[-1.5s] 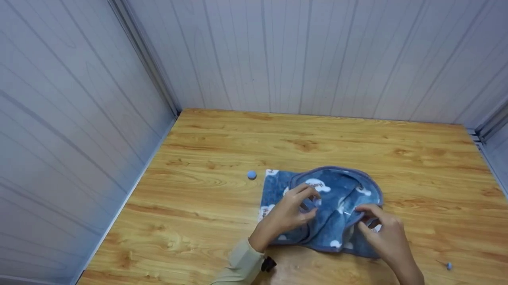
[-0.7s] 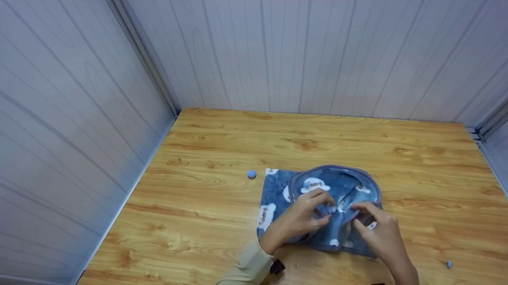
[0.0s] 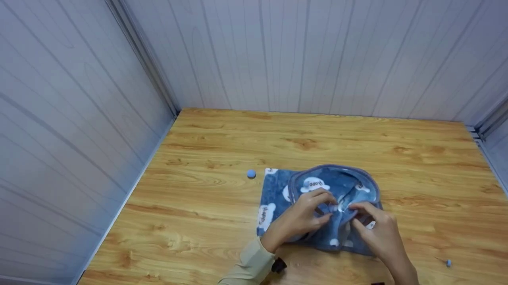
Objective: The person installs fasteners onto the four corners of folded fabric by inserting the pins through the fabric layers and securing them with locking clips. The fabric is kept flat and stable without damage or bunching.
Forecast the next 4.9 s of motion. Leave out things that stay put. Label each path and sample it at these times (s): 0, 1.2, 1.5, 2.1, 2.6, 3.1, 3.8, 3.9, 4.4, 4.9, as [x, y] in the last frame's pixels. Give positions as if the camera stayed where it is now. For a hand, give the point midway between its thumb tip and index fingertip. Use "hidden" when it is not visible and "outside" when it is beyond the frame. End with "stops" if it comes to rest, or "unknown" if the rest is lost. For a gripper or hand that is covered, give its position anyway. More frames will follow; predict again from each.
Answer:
left hand: [333, 209] [341, 219] [333, 215] [310, 195] [287, 180] [289, 182] [333, 205] [340, 210] [357, 226] [364, 237]
right hand: [349, 212] [344, 214] [343, 213] [349, 184] [329, 180] [329, 187] [350, 195] [354, 197] [369, 208] [385, 215]

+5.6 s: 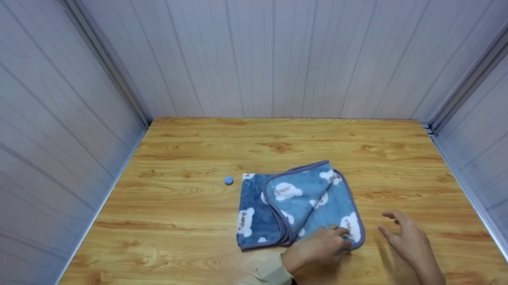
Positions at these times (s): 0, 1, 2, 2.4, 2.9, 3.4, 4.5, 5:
blue patterned fleece fabric: [300, 207] [300, 206] [298, 205] [297, 205] [296, 205] [294, 204] [289, 203] [289, 204]
blue-headed fastener pin: hidden hidden hidden [399, 249] [393, 241] [384, 231] [346, 209] [336, 204]
left hand: [347, 253] [349, 254] [352, 238] [348, 232] [343, 223] [338, 215] [326, 203] [324, 203]
right hand: [378, 220] [398, 240] unknown

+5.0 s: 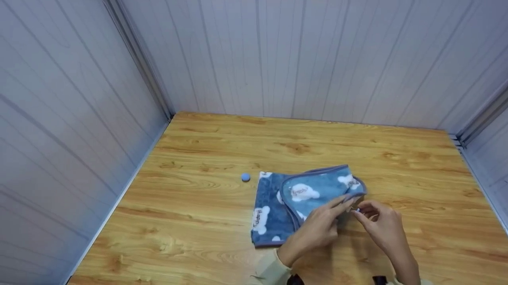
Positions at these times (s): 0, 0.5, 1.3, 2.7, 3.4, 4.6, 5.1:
left hand: [342, 207] [345, 211] [347, 218] [291, 191] [273, 180] [257, 175] [254, 177]

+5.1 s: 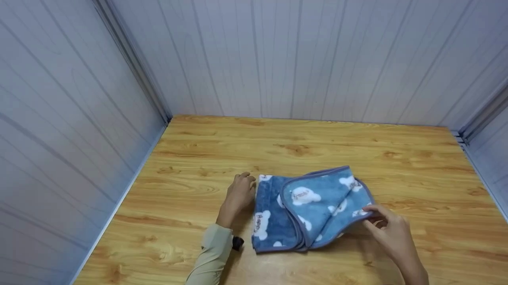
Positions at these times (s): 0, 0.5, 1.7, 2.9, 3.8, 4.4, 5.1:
round blue locking clip: hidden hidden [250, 188] [282, 188] [303, 198] [316, 206] [328, 211]
left hand: [253, 181] [244, 191] [249, 186] [282, 187] [306, 199] [319, 208] [329, 211]
right hand: [361, 214] [362, 215] [360, 216] [360, 217] [356, 216] [349, 214] [342, 212]

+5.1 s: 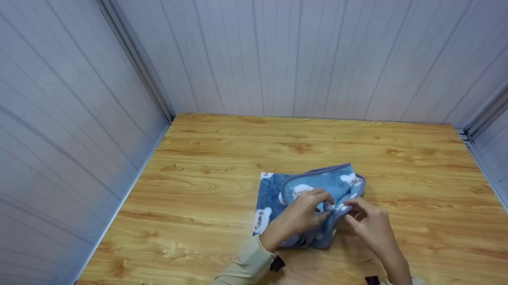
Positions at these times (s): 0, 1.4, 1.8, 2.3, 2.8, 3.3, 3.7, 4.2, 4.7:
blue-headed fastener pin: hidden hidden hidden [305, 192] [295, 190] [295, 190] [297, 189] [306, 194] [351, 222]
left hand: [329, 208] [331, 217] [319, 210] [297, 192] [285, 189] [284, 182] [287, 181] [297, 185] [342, 215]
right hand: [342, 208] [334, 214] [343, 200] [325, 180] [300, 176] [292, 178] [293, 179] [304, 185] [356, 207]

